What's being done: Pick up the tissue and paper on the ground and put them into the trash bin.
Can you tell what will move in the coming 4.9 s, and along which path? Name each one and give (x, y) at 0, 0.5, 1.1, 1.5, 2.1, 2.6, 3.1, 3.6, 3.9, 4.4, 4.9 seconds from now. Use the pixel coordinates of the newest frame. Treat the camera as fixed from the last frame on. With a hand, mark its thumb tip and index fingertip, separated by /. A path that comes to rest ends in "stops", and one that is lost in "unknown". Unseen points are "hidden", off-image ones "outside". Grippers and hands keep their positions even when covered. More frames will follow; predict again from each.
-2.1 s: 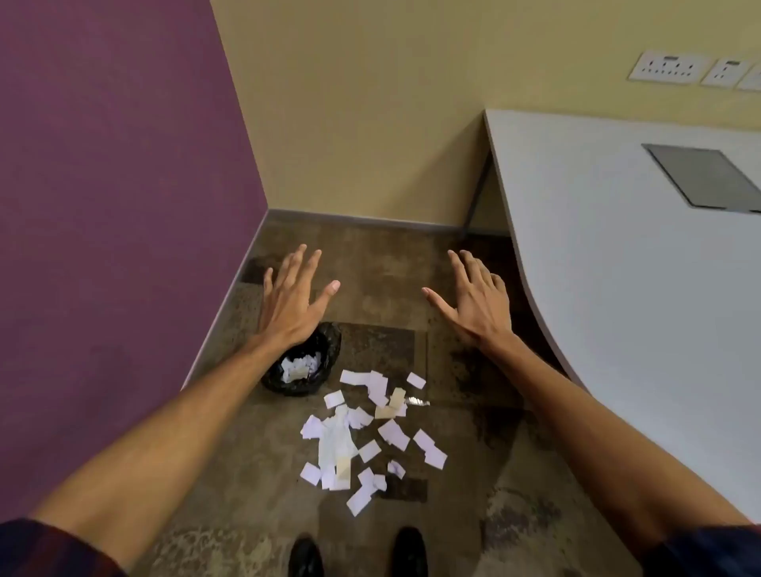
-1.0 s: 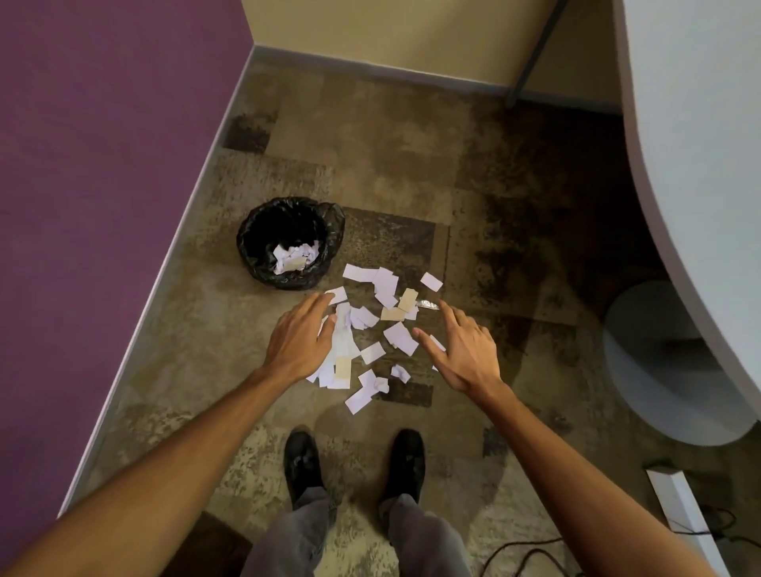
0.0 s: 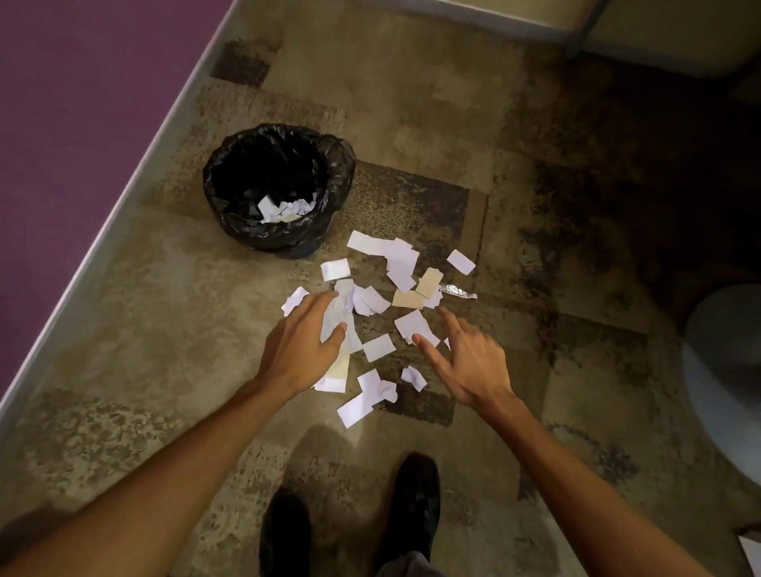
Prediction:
large white tissue: (342, 315) (342, 315) (342, 315) (333, 326) (332, 317) (325, 270) (262, 215) (269, 211) (282, 268) stops
creased white paper piece: (373, 299) (373, 299) (373, 299) (363, 300) (376, 284) (372, 217) (306, 163) (303, 207) hidden hidden hidden
left hand: (342, 323)/(336, 290) (336, 309)/(333, 282) (341, 308)/(338, 285) (338, 302)/(328, 286) (330, 285)/(334, 284) (319, 225)/(322, 223) (219, 158)/(229, 155) (246, 189)/(249, 168) (289, 207)/(285, 188) (317, 282)/(311, 281) (308, 301)/(290, 286)
right hand: (417, 331)/(438, 304) (402, 325)/(416, 300) (375, 315)/(386, 291) (355, 317)/(370, 284) (384, 287)/(388, 297) (370, 226)/(372, 216) (307, 170)/(321, 175) (285, 184)/(300, 172) (314, 205)/(317, 192) (340, 269)/(340, 261) (346, 299)/(349, 276)

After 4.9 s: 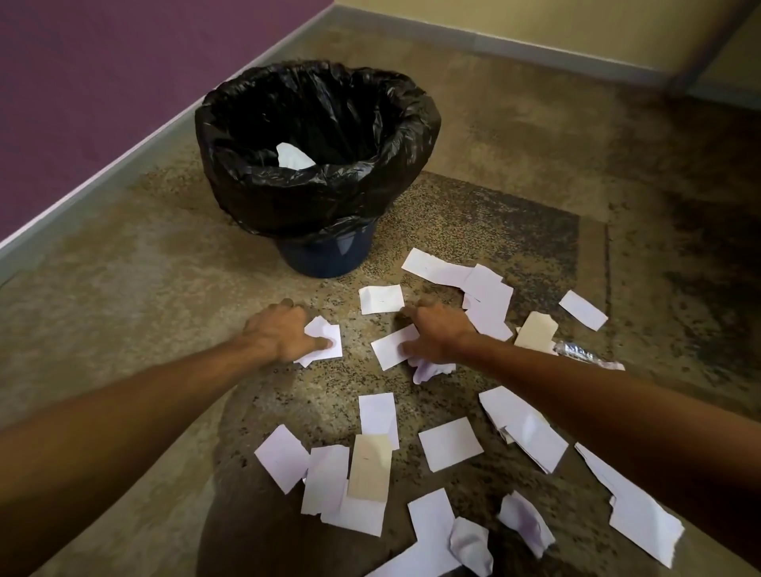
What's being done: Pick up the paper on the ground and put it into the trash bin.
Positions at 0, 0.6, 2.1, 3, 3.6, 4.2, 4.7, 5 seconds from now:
small stack of white paper slips: (322, 340) (328, 340) (307, 156) hidden hidden hidden hidden hidden
white paper slip: (394, 347) (389, 337) (336, 150) hidden hidden hidden hidden hidden
white paper slip: (378, 415) (378, 415) (378, 415) (378, 415) (378, 415) (391, 431) (383, 436) (370, 434)
crumpled white paper: (430, 370) (430, 370) (430, 370) (430, 370) (424, 366) (424, 369) (429, 348) (430, 334)
left hand: (332, 340)/(307, 314) (319, 346)/(324, 322) (298, 113)/(290, 81) (392, 306)/(397, 288) (406, 417)/(387, 377) (383, 420)/(393, 391) (368, 410)/(387, 404) (372, 404)/(382, 401)
right hand: (399, 345)/(404, 310) (397, 332)/(396, 321) (348, 106)/(350, 74) (422, 274)/(417, 268) (422, 381)/(419, 328) (415, 380)/(419, 358) (415, 356)/(422, 334) (412, 341)/(424, 324)

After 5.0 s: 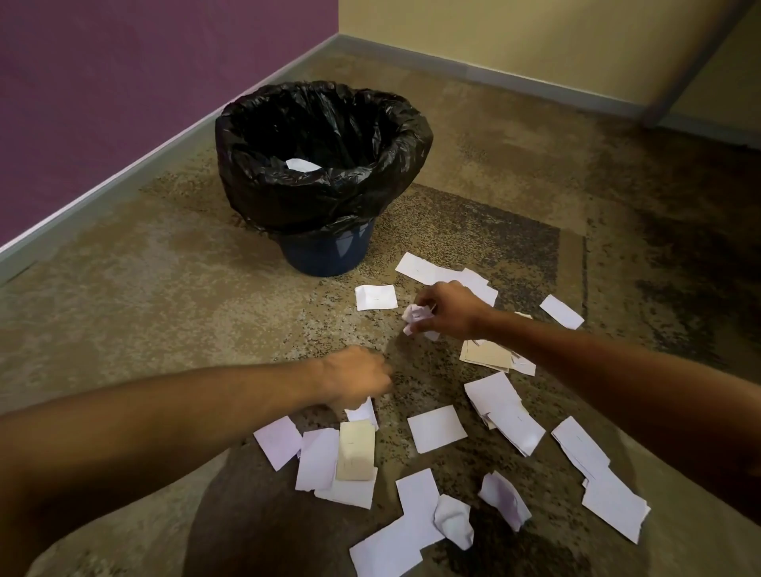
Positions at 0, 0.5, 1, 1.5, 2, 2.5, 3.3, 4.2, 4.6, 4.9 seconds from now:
white paper slip: (363, 413) (392, 303) (320, 120) (307, 150) hidden hidden hidden hidden hidden hidden
crumpled white paper: (419, 319) (426, 248) (401, 117) (347, 114) hidden hidden hidden hidden hidden hidden
small white paper slip: (376, 297) (376, 297) (376, 297) (376, 297) (376, 297) (376, 297) (385, 297) (423, 227) (390, 104) (313, 86)
white paper slip: (474, 322) (474, 322) (474, 322) (474, 322) (474, 322) (474, 322) (469, 315) (460, 231) (429, 139) (372, 101)
left hand: (364, 389)/(374, 387) (384, 288)/(394, 289) (314, 105)/(317, 103) (305, 110)/(289, 103) (367, 192)/(354, 190) (389, 295)/(385, 288) (384, 306)/(379, 273) (420, 234)/(415, 224) (383, 108)/(375, 82) (302, 89)/(303, 86)
right hand: (403, 331)/(415, 317) (414, 254)/(437, 257) (383, 122)/(399, 118) (324, 112)/(357, 100) (393, 165)/(401, 161) (454, 289)/(460, 276) (462, 331)/(478, 302) (464, 228)/(461, 227) (437, 124)/(436, 123) (385, 91)/(392, 125)

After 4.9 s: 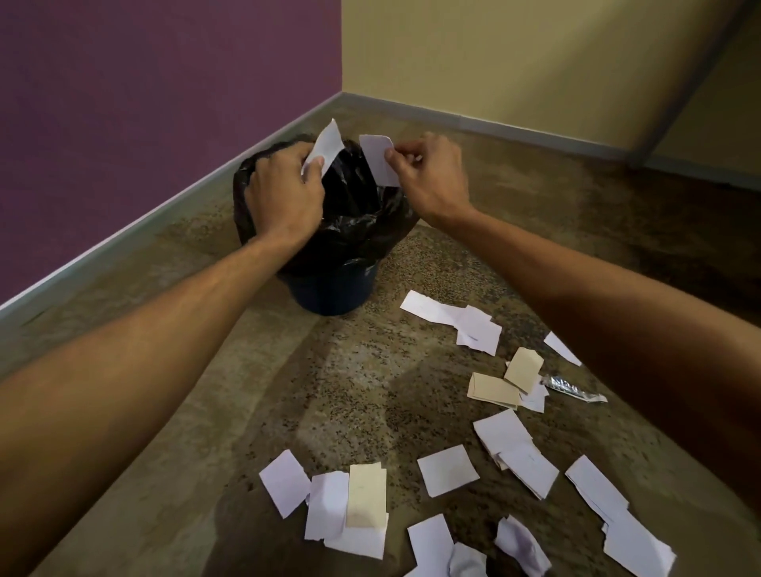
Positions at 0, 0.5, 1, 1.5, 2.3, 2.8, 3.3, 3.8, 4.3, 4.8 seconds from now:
bunch of white paper slips: (285, 483) (285, 483) (285, 483) (285, 483) (290, 479) (331, 507) (331, 526) (324, 527) (324, 521) (323, 514)
beige card with white slip: (366, 495) (366, 495) (366, 495) (366, 495) (369, 512) (376, 533) (372, 535) (371, 546) (368, 560) (373, 555)
left hand: (316, 150)/(316, 146) (320, 169)/(303, 145) (374, 281)/(365, 270) (331, 475)/(329, 439) (283, 466)/(300, 466) (337, 500)/(343, 496) (340, 528)/(361, 483) (333, 523)/(341, 491) (330, 519)/(322, 475) (319, 513)/(313, 495)
right hand: (390, 150)/(396, 178) (369, 179)/(372, 159) (394, 283)/(388, 273) (378, 440)/(380, 416) (360, 539)/(364, 470) (370, 539)/(368, 492) (350, 565)/(362, 488) outside/(361, 501) (357, 571)/(352, 516) (356, 570)/(363, 538)

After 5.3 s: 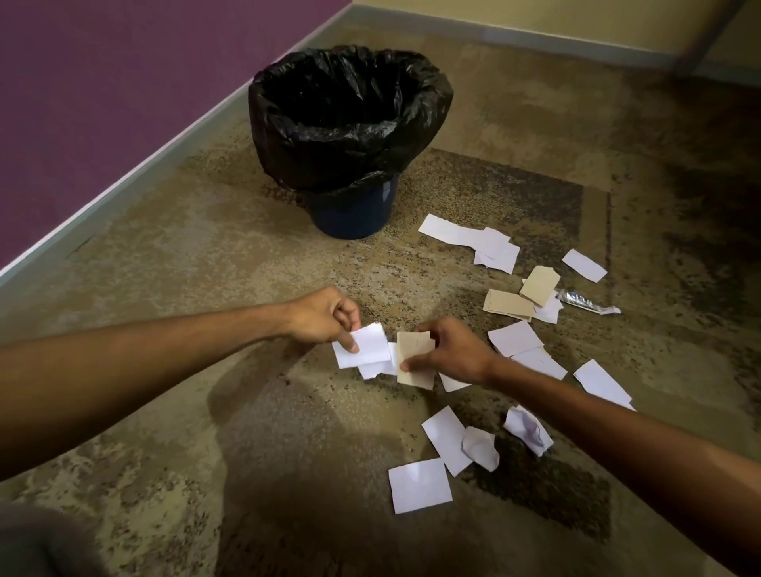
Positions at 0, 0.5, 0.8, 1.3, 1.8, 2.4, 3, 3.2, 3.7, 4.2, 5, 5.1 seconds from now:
bunch of white paper slips: (363, 347) (373, 201) (343, 99) (329, 48) hidden hidden hidden hidden hidden hidden hidden hidden
beige card with white slip: (414, 359) (436, 235) (428, 136) (390, 56) hidden hidden hidden hidden hidden hidden hidden hidden
white rectangular paper: (453, 382) (453, 382) (453, 382) (453, 382) (453, 382) (453, 382) (470, 368) (472, 370) (475, 370) (480, 366) (415, 124) (388, 88)
tan cardboard piece: (509, 303) (509, 303) (509, 303) (509, 303) (509, 303) (509, 303) (500, 304) (501, 305) (503, 292) (504, 284) (470, 147) (451, 109)
left hand: (354, 352)/(356, 340) (365, 210)/(365, 191) (338, 112)/(327, 93) (319, 61)/(318, 50) (377, 106)/(372, 63) (460, 254)/(458, 239) (485, 370)/(461, 334) (480, 373)/(465, 336) (463, 381)/(469, 343) (464, 375)/(469, 353) (409, 127)/(406, 132) (384, 90)/(376, 95)
right hand: (403, 367)/(407, 352) (425, 238)/(430, 230) (429, 138)/(432, 124) (395, 52)/(399, 40) (415, 127)/(419, 105) (505, 253)/(507, 240) (501, 313)/(504, 288) (502, 315)/(506, 288) (504, 286)/(500, 279) (507, 277)/(502, 271) (488, 152)/(487, 137) (473, 119)/(475, 105)

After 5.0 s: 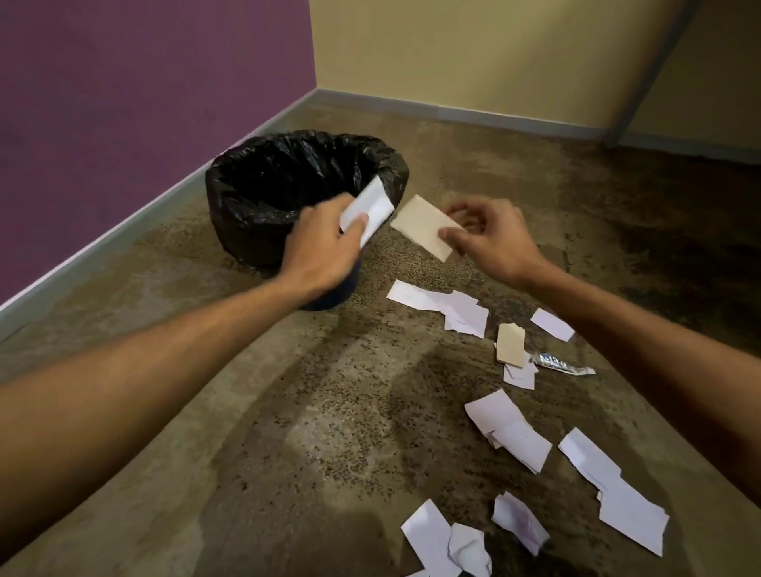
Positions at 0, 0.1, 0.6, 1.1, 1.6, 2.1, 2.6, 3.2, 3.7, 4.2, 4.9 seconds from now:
white rectangular paper: (369, 209) (339, 178) (279, 163) hidden hidden hidden hidden hidden hidden hidden hidden
tan cardboard piece: (426, 226) (403, 194) (332, 163) hidden hidden hidden hidden hidden hidden hidden hidden
stack of white paper pieces: (508, 429) (508, 429) (508, 429) (508, 429) (508, 429) (508, 429) (504, 432) (512, 440) (514, 443) (517, 446) (511, 428)
crumpled paper with white slip: (457, 546) (457, 546) (457, 546) (457, 546) (457, 546) (457, 546) (471, 562) (450, 546) (445, 553) (440, 548) (435, 534)
left hand: (364, 211)/(362, 214) (337, 178)/(330, 182) (289, 167)/(275, 165) (343, 204)/(322, 211) (437, 342)/(424, 343) (469, 507)/(455, 465) outside/(463, 541) (451, 574)/(455, 513) (431, 557)/(453, 528) (427, 548)/(447, 522) (434, 529)/(453, 504)
right hand: (444, 230)/(442, 216) (426, 202)/(427, 188) (357, 151)/(354, 146) (403, 224)/(394, 202) (471, 320)/(470, 306) (487, 427)/(483, 391) (486, 420)/(483, 399) (499, 439)/(509, 423) (503, 446)/(496, 405) (505, 444)/(497, 412) (498, 422)/(498, 407)

